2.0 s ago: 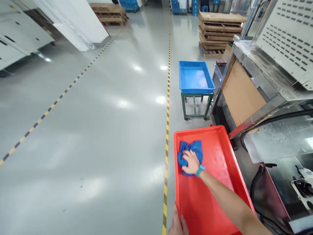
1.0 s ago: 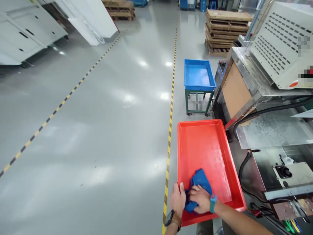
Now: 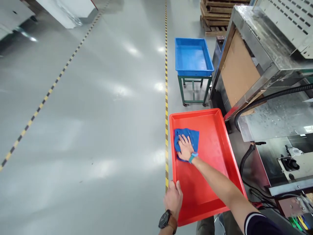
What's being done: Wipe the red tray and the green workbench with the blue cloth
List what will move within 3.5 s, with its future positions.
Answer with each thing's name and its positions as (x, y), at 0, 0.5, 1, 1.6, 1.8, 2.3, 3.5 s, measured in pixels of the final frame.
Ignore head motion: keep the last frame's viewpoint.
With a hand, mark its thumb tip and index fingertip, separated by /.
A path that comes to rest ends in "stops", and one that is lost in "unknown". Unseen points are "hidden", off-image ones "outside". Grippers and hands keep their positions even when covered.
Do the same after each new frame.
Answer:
blue cloth: (186, 142) (186, 134) (187, 147) (214, 143) (204, 151) (193, 131) (189, 147)
left hand: (177, 182)/(176, 186) (176, 181)/(176, 186) (176, 181)/(177, 185) (177, 180)/(176, 185) (177, 179)/(177, 185) (177, 181)/(177, 186) (178, 181)/(176, 180)
right hand: (181, 150)/(180, 139) (179, 145)/(175, 136) (180, 160)/(178, 150) (208, 147)/(210, 139) (195, 159)/(197, 148) (183, 136)/(184, 129) (185, 161)/(180, 154)

